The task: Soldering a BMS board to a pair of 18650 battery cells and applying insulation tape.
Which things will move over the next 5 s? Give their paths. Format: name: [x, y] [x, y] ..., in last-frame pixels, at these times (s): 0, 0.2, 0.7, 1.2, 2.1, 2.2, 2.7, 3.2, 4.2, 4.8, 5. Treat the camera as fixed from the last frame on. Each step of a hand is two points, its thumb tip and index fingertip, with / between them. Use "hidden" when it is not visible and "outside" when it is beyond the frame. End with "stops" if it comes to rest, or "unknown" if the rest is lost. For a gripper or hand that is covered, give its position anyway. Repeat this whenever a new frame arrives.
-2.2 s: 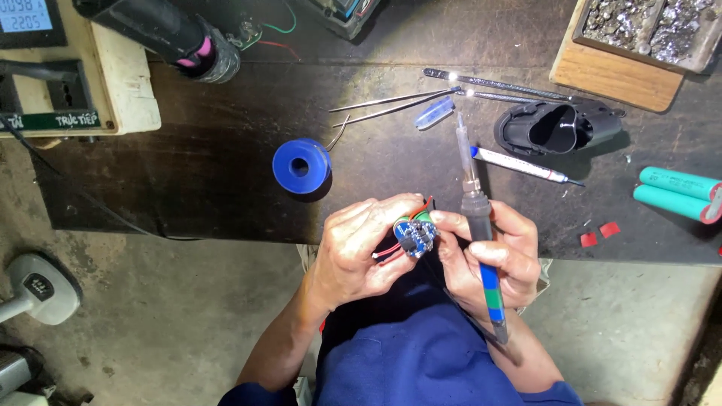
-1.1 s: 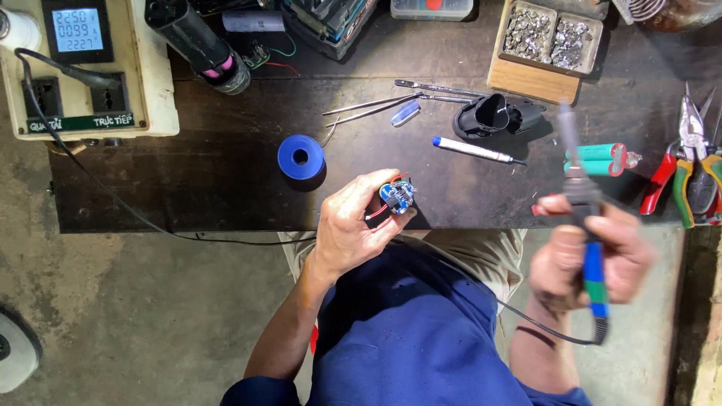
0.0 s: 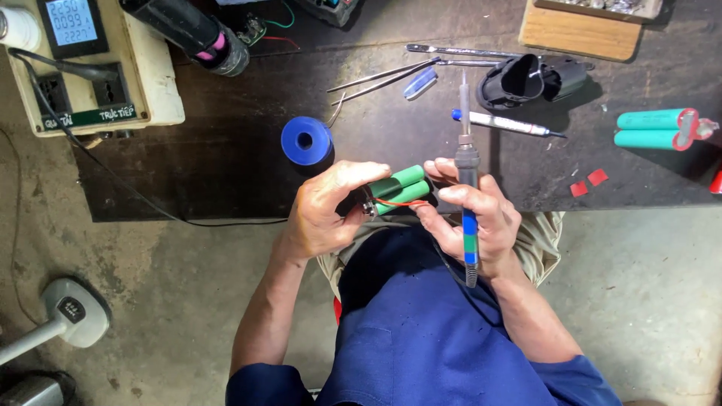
green battery pack with BMS board: [397, 189] [395, 189] [392, 189] [397, 194] [408, 193] [407, 194] [408, 191] [400, 192] [388, 176] [397, 176] [401, 176]
blue-handled soldering iron: [467, 175] [464, 175] [453, 182] [460, 183] [466, 181] [465, 181] [466, 179] [462, 182] [451, 174] [443, 163] [443, 158]
left hand: [376, 196]/[388, 170] [379, 197]/[383, 166] [386, 217]/[376, 181] [396, 221]/[388, 175] [405, 215]/[399, 173] [405, 214]/[398, 173] [403, 210]/[396, 168] [399, 214]/[393, 170] [374, 194]/[375, 175] [386, 192]/[385, 174] [392, 190]/[389, 169]
right hand: [422, 201]/[446, 192] [422, 201]/[444, 197] [409, 200]/[435, 204] [419, 196]/[443, 205] [427, 192]/[451, 205] [428, 192]/[450, 206] [429, 193]/[451, 206] [421, 194]/[444, 206] [409, 195]/[436, 199] [413, 190]/[430, 186] [417, 189]/[432, 182]

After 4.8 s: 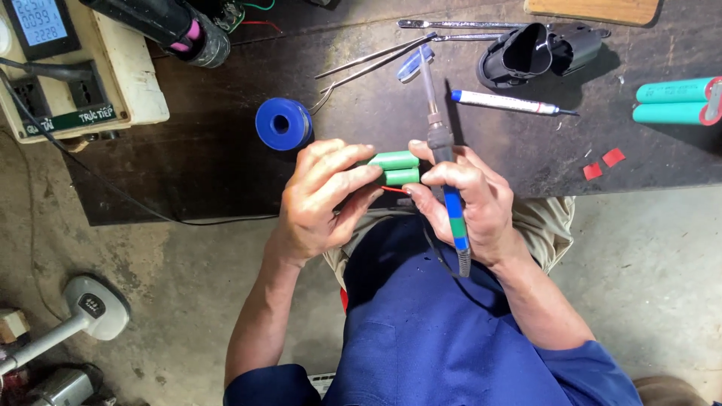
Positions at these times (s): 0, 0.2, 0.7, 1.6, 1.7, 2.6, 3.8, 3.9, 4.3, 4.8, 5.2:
green battery pack with BMS board: [393, 168] [396, 168] [406, 161] [417, 156] [421, 153] [430, 154] [439, 233] [439, 240] [434, 244] [443, 239] [451, 234]
blue-handled soldering iron: [442, 152] [441, 146] [474, 175] hidden hidden outside hidden hidden hidden hidden hidden
small red insulation tape piece: [613, 157] [613, 157] [613, 157] [613, 157] [613, 157] [613, 157] [467, 251] [463, 252] [481, 250] [475, 259] [471, 266]
left hand: [381, 187]/[379, 167] [387, 184]/[383, 162] [403, 184]/[393, 154] [423, 195]/[416, 178] [422, 199]/[415, 184] [427, 166]/[454, 130] [428, 250]/[424, 192] [432, 256]/[424, 200] [433, 268]/[421, 232] [438, 260]/[429, 238] [446, 271]/[442, 246]
right hand: [411, 182]/[429, 177] [415, 181]/[430, 174] [448, 199]/[457, 197] outside outside [650, 169]/[661, 157] [477, 260]/[477, 253] [473, 256]/[475, 249] [490, 253]/[491, 250] [448, 270]/[454, 268] [443, 281]/[456, 281]

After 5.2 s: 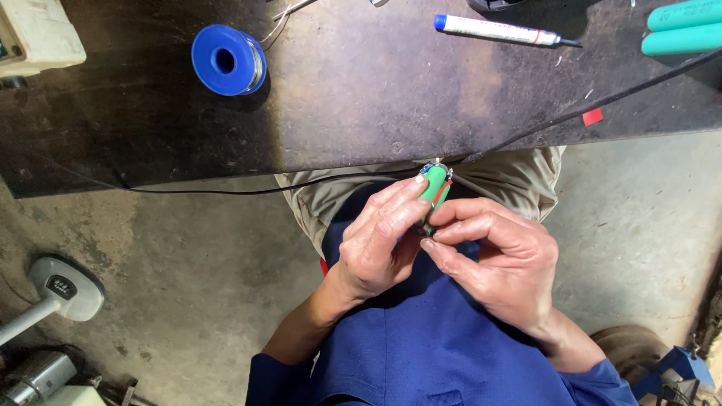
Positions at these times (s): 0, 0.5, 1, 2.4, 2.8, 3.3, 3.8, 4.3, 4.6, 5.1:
green battery pack with BMS board: [432, 189] [426, 218] [422, 218] [410, 201] [408, 200] [405, 198] [406, 211] [409, 208] [408, 213] [408, 220]
small red insulation tape piece: [455, 226] [449, 235] [421, 218] [414, 211] [412, 208] [410, 205] [408, 202] [410, 197] [411, 194] [405, 200]
left hand: [426, 232]/[422, 204] [434, 238]/[418, 198] [414, 231]/[403, 206] [413, 220]/[409, 202] [410, 217]/[405, 202] [405, 211]/[401, 193] [400, 209]/[398, 190] [408, 211]/[410, 189] [397, 204]/[399, 185] [395, 203]/[401, 190]
right hand: [424, 243]/[438, 243] [458, 238]/[457, 233] [430, 217]/[429, 212] [417, 209]/[425, 200] [416, 204]/[424, 197] [414, 200]/[421, 193] [415, 196]/[421, 182] [413, 192]/[422, 179] [416, 202]/[421, 177] [415, 201]/[415, 186]

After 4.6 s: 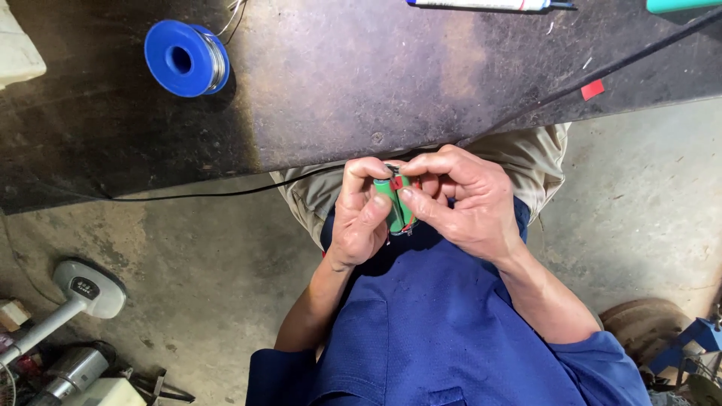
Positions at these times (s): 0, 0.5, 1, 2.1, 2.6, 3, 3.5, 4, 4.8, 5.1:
green battery pack with BMS board: [394, 204] [393, 212] [394, 217] [370, 176] [361, 182] [365, 190] [372, 199] [378, 199] [383, 198] [390, 203]
small red insulation tape piece: [397, 183] [391, 190] hidden [351, 150] [347, 154] [355, 164] [364, 170] [372, 172] [382, 171] [394, 176]
small red insulation tape piece: [592, 89] [592, 89] [592, 89] [592, 89] [591, 87] [507, 142] [412, 204] [410, 210] [406, 220] [406, 227]
left hand: [382, 195]/[384, 174] [378, 195]/[384, 180] [383, 205]/[388, 192] [346, 187]/[344, 128] [367, 221]/[338, 140] [388, 234]/[350, 160] [385, 242]/[362, 161] [389, 242]/[368, 161] [393, 242]/[375, 154] [395, 245]/[386, 150]
right hand: [401, 192]/[405, 166] [400, 192]/[398, 176] [396, 199]/[400, 183] [646, 98]/[647, 74] [604, 89]/[605, 86] [529, 170]/[535, 174] [415, 199]/[417, 197] [414, 198]/[418, 203] [411, 216]/[415, 216] [410, 225]/[406, 223]

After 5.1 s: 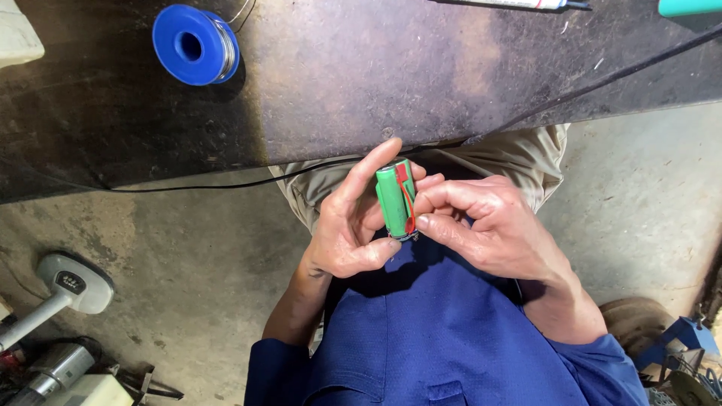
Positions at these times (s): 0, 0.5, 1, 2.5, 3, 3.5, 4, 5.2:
left hand: [402, 241]/[393, 147] [402, 237]/[400, 146] [398, 238]/[398, 149] [403, 239]/[397, 147] [405, 240]/[396, 148] [396, 237]/[392, 149] [401, 238]/[408, 156] [386, 210]/[387, 143]
right hand: [417, 222]/[412, 220] [414, 220]/[412, 219] [413, 220]/[413, 220] [412, 214]/[414, 217] [413, 215]/[416, 222] [411, 215]/[420, 194] [414, 221]/[429, 201] [417, 220]/[411, 208]

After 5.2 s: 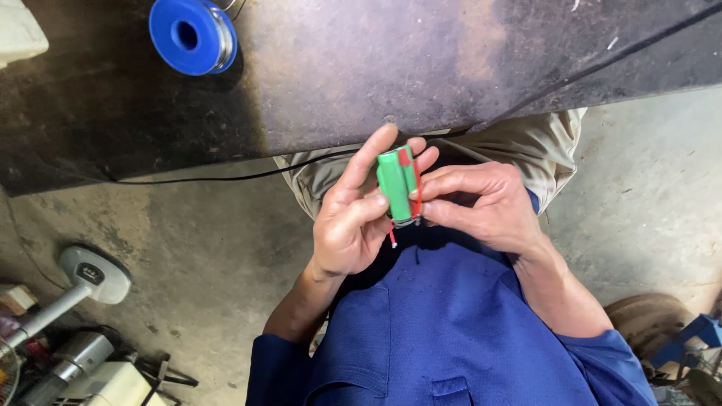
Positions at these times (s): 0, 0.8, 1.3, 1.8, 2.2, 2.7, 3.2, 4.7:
small red insulation tape piece: [404, 158] [408, 160] [405, 163] [402, 163] [389, 164] [389, 165] [396, 162] [401, 167]
left hand: [387, 200]/[390, 132] [391, 192]/[394, 152] [397, 215]/[391, 155] [397, 214]/[385, 157] [395, 209]/[377, 155] [394, 208]/[378, 157] [401, 207]/[383, 155] [402, 207]/[388, 156]
right hand: [420, 211]/[414, 198] [421, 209]/[417, 204] [416, 214]/[414, 199] [416, 209]/[418, 195] [406, 222]/[412, 197] [407, 220]/[409, 200] [416, 208]/[414, 197] [412, 202]/[425, 177]

